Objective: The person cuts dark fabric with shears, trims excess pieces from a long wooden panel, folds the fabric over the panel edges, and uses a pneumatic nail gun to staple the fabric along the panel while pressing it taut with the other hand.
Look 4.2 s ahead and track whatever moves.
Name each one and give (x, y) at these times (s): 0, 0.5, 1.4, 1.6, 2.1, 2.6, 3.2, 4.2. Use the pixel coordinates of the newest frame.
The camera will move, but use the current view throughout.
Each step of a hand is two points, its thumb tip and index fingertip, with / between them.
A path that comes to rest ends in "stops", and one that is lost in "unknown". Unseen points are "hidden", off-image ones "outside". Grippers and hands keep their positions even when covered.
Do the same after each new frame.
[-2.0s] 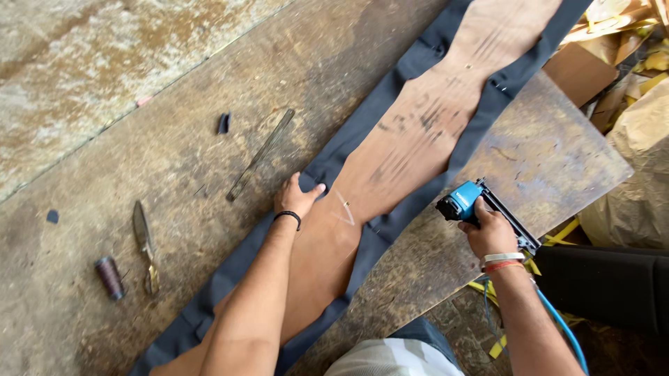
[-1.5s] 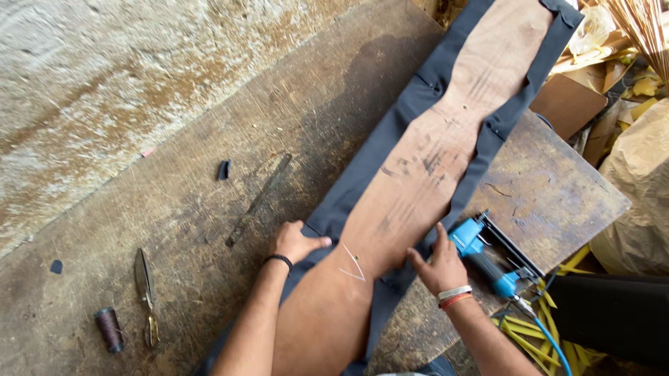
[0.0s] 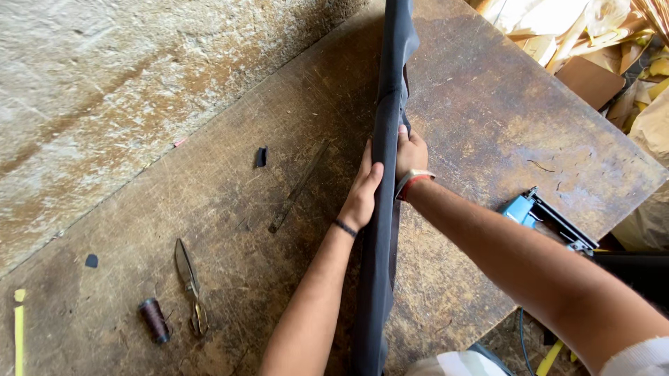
long wooden panel wrapped in dark fabric: (385, 193) (380, 190) (362, 215) (377, 206) (370, 194) (368, 182) (372, 189) (367, 208)
blue pneumatic staple gun: (546, 221) (546, 221) (546, 221) (547, 228) (487, 174) (409, 119) (407, 135) (457, 187)
left hand: (376, 163)/(370, 135) (371, 147)/(365, 123) (353, 166)/(348, 120) (366, 168)/(363, 118) (358, 162)/(330, 120) (358, 164)/(328, 122) (357, 164)/(332, 121) (364, 242)/(332, 201)
right hand: (405, 123)/(390, 132) (398, 125)/(385, 133) (385, 174)/(389, 178) (499, 239)/(512, 223) (476, 187)/(476, 182) (406, 139)/(406, 134) (402, 154)/(405, 152) (402, 218)/(395, 211)

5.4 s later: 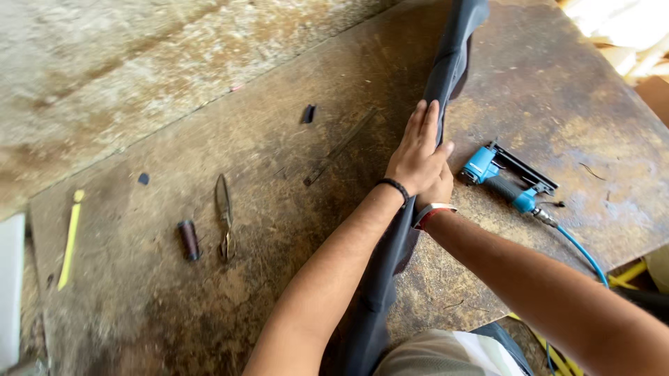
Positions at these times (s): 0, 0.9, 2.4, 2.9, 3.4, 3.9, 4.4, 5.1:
long wooden panel wrapped in dark fabric: (410, 204) (378, 186) (386, 195) (382, 211) (355, 264) (349, 284) (356, 270) (350, 289)
blue pneumatic staple gun: (506, 178) (478, 160) (429, 175) (449, 191) stops
left hand: (451, 142)/(429, 97) (371, 158)/(364, 116) (370, 176)/(360, 165) (361, 259)/(323, 248) outside outside outside outside
right hand: (428, 154)/(419, 153) (444, 179)/(449, 157) (429, 190)/(432, 179) (388, 244)/(373, 234) (320, 362)/(288, 345) (313, 358)/(287, 348) (318, 362)/(292, 343) (315, 365)/(287, 357)

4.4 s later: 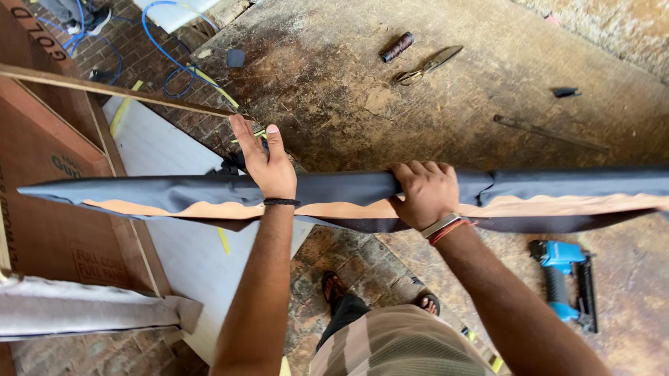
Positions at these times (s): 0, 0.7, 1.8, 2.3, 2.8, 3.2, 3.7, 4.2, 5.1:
long wooden panel wrapped in dark fabric: (497, 198) (482, 198) (487, 204) (483, 205) (485, 205) (486, 204) (489, 205) (521, 214) (557, 216)
left hand: (273, 129)/(232, 117) (293, 113)/(278, 93) (338, 137)/(335, 137) (351, 158)/(342, 165) (325, 146)/(323, 145) (336, 159)/(332, 162) (342, 164)/(332, 176) (411, 177)/(397, 176) (455, 202)/(456, 188)
right hand: (389, 201)/(396, 173) (389, 198)/(389, 171) (390, 198)/(393, 172) (388, 200)/(390, 174) (389, 200)/(391, 173) (390, 196)/(389, 171) (388, 203)/(391, 177) (402, 207)/(409, 181) (461, 209)/(477, 169)

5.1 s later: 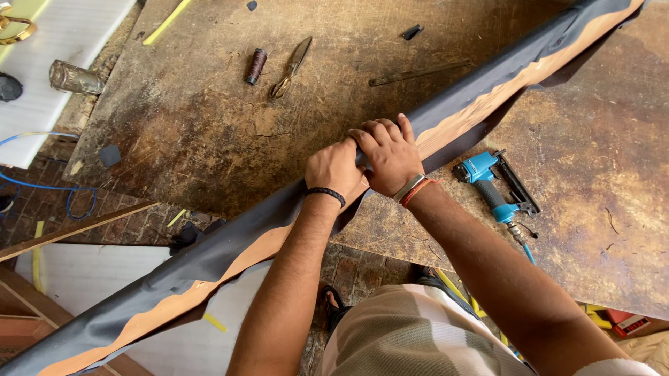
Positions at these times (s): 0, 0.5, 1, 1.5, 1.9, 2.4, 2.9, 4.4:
long wooden panel wrapped in dark fabric: (434, 131) (433, 125) (438, 126) (436, 126) (436, 124) (434, 124) (437, 124) (419, 125)
left hand: (357, 166)/(350, 153) (360, 167)/(349, 148) (360, 169)/(350, 150) (360, 167)/(348, 146) (361, 168)/(347, 148) (356, 166)/(347, 146) (357, 167)/(346, 147) (275, 151)/(256, 133)

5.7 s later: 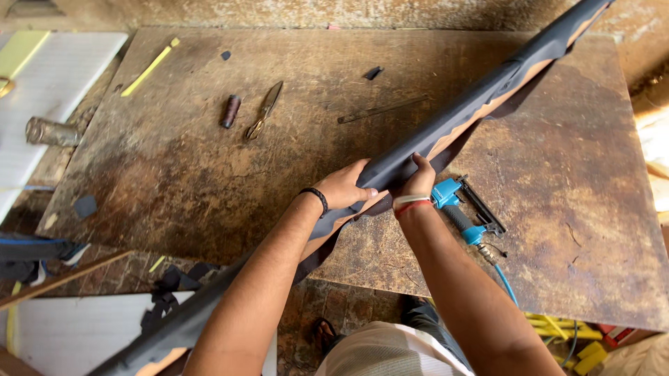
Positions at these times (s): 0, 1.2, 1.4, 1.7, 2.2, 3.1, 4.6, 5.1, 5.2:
long wooden panel wrapped in dark fabric: (418, 157) (411, 156) (408, 156) (400, 156) (404, 152) (383, 163) (453, 144) (421, 146) (409, 145)
blue pneumatic staple gun: (465, 209) (461, 205) (452, 196) (438, 167) (404, 187) (369, 208) (401, 227) stops
left hand: (379, 193)/(372, 158) (377, 172)/(395, 125) (375, 170)/(390, 123) (370, 162)/(378, 128) (373, 190)/(377, 127) (312, 202)/(332, 157) (324, 209)/(305, 194) (294, 195)/(277, 177) (259, 202)/(239, 186)
right hand: (418, 153)/(402, 147) (450, 223)/(460, 190) (436, 204)/(443, 198) (422, 178)/(424, 176) (394, 201)/(399, 201) (365, 227)/(377, 224) (394, 180)/(402, 152) (355, 173)/(353, 148) (343, 173)/(343, 143)

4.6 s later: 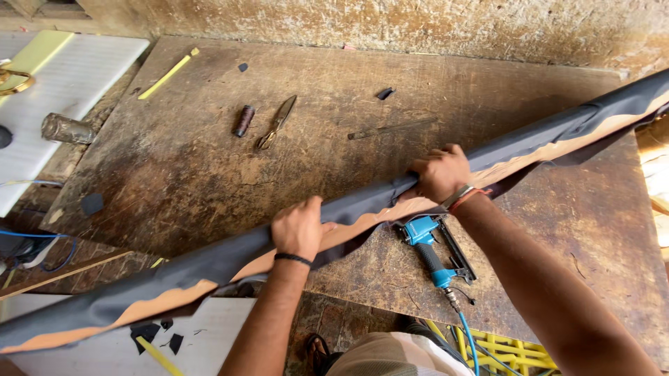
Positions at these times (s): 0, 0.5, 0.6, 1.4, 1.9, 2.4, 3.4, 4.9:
long wooden panel wrapped in dark fabric: (465, 172) (433, 172) (422, 170) (432, 172) (452, 190) (456, 202) (454, 187) (450, 182)
blue pneumatic staple gun: (437, 249) (437, 249) (437, 249) (437, 249) (437, 249) (437, 249) (440, 259) (420, 238)
left hand: (334, 226)/(316, 210) (304, 210)/(289, 191) (270, 215)/(251, 197) (301, 240)/(294, 208) (333, 253)/(354, 216) (417, 225)/(437, 197) (378, 212)/(407, 170) (365, 229)/(368, 176)
right hand: (404, 203)/(413, 175) (366, 192)/(366, 168) (354, 191)/(356, 162) (355, 211)/(386, 172) (437, 212)/(422, 212) (429, 228)/(414, 226) (417, 275)/(439, 253) (402, 248)/(414, 248)

